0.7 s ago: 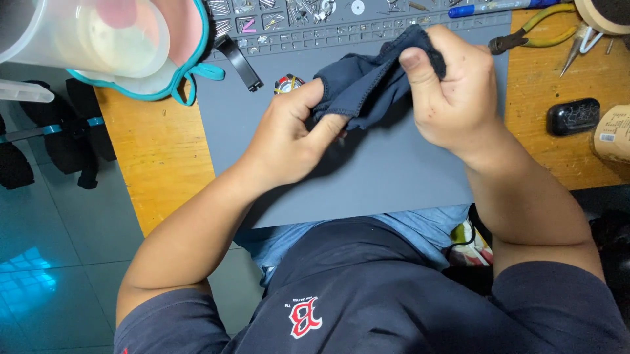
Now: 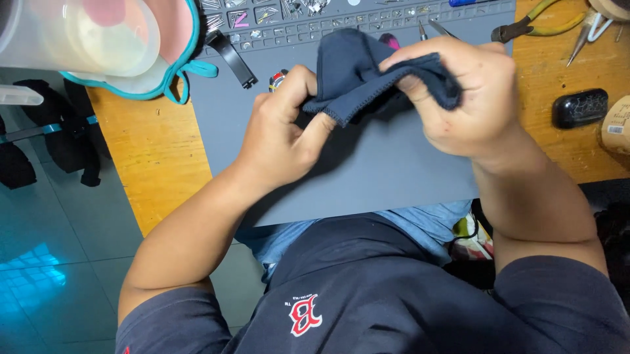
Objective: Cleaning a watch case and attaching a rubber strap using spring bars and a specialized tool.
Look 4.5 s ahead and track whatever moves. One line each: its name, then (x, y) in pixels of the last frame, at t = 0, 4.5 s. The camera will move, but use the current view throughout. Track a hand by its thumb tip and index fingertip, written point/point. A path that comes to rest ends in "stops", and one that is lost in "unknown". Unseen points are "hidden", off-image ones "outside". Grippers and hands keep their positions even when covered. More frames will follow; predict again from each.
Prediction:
left hand: (333, 111)/(320, 108) (345, 156)/(334, 143)

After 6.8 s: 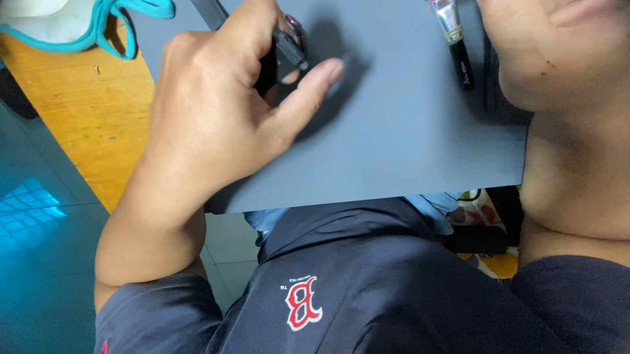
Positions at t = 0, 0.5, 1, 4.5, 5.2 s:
black rubber strap with holes: (283, 47) (263, 71) (295, 43) (293, 78) (342, 75)
black and red watch case with yellow rubber band: (293, 34) (282, 60) (348, 64) (311, 39) (311, 39)
metal tweezers: hidden outside (483, 3) hidden (472, 40)
left hand: (332, 67)/(274, 66) (262, 89)/(272, 25) (341, 40)/(371, 54) (278, 56)/(368, 35) (331, 47)/(394, 56)

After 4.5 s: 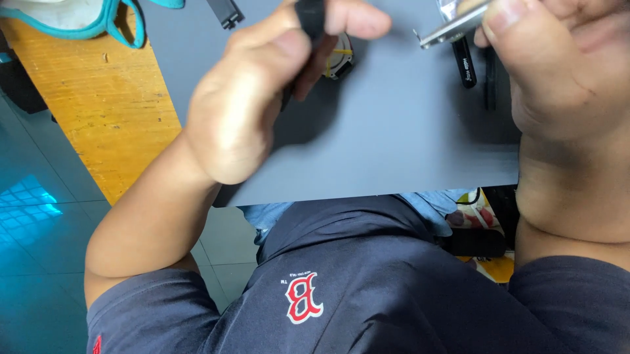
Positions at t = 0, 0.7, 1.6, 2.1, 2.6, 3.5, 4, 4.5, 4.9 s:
black rubber strap with holes: (298, 59) (344, 59) (339, 142) (334, 151) (354, 59) (349, 66) (329, 76) (320, 84) (324, 87)
metal tweezers: hidden (468, 31) (442, 37) (440, 39) (430, 51) (411, 75) (392, 85) (392, 89) (415, 47)
small metal spring bar: hidden (405, 57) (386, 65) (385, 62) (385, 58) (368, 68) (367, 76) hidden hidden
left hand: (285, 31)/(369, 23) (335, 28)/(395, 45) (369, 67)/(378, 70) (373, 77)/(380, 78) (365, 55)/(381, 48) (355, 74)/(362, 89) (355, 78)/(374, 88) (354, 84)/(378, 93) (359, 83)/(374, 99)

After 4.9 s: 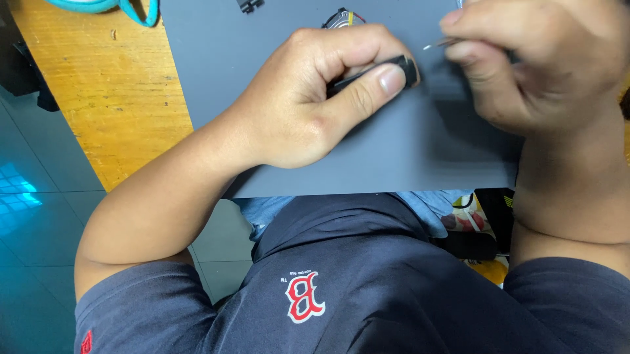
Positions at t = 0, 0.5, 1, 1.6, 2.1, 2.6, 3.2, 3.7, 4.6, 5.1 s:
black rubber strap with holes: (359, 75) (364, 78) (391, 40) (396, 111) (350, 116) (348, 126) (365, 94) (410, 120) (467, 83) (449, 62)
black and red watch case with yellow rubber band: (343, 21) (343, 21) hidden hidden hidden hidden hidden hidden (393, 10) (414, 20)
metal tweezers: (445, 42) (424, 61) (427, 40) (459, 41) (449, 48) (437, 51) (430, 51) (430, 55) (429, 66) (429, 66)
small metal spring bar: hidden hidden hidden (408, 32) (399, 29) (406, 45) hidden hidden hidden hidden
left hand: (399, 71)/(406, 90) (402, 80)/(408, 96) (392, 41)/(384, 56) (406, 52)/(403, 56) (393, 39)/(398, 47) (399, 55)/(408, 63) (395, 27)/(358, 58) (419, 72)/(396, 73) (392, 17)/(380, 9) (397, 51)/outside
right hand: (458, 39)/(449, 21) (442, 51)/(430, 45) (437, 39)/(446, 19) (435, 32)/(448, 25) (441, 51)/(432, 39) (443, 41)/(451, 36) (450, 51)/(431, 48) (421, 68)/(424, 37) (461, 14)/(456, 41) (464, 49)/(488, 31)

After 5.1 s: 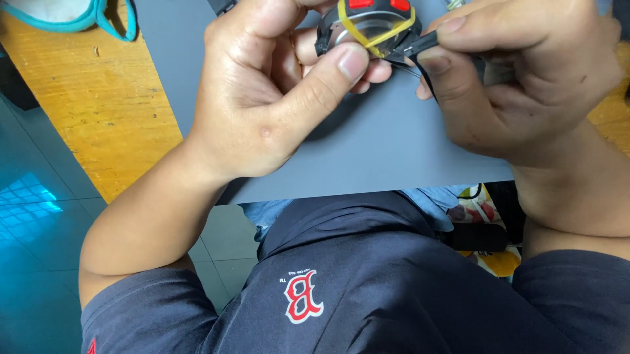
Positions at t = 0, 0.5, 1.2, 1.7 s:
black rubber strap with holes: (423, 61) (463, 63) (458, 65) (462, 56)
black and red watch case with yellow rubber band: (369, 26) (371, 29) (370, 34) (375, 43)
left hand: (360, 57)/(357, 3) (364, 56)/(353, 10) (374, 61)/(360, 16) (375, 66)/(376, 26)
right hand: (437, 47)/(462, 26) (424, 40)/(439, 32) (414, 32)/(423, 34) (405, 33)/(421, 32)

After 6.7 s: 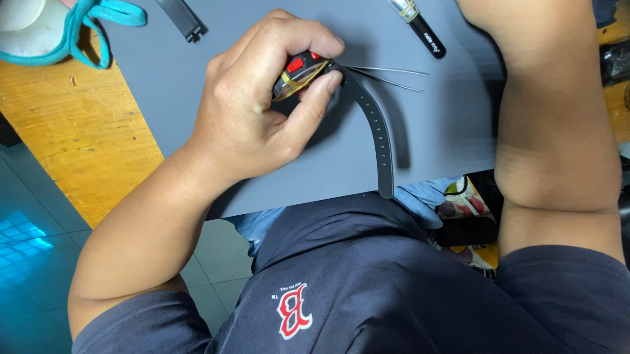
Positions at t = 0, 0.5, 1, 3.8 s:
black rubber strap with holes: (378, 126) (376, 129) (378, 207) (376, 168)
black and red watch case with yellow rubber band: (300, 75) (302, 77) (322, 125) (336, 137)
left hand: (333, 70)/(331, 50) (332, 71)/(333, 55) (363, 143)/(363, 117) (349, 118)/(367, 118)

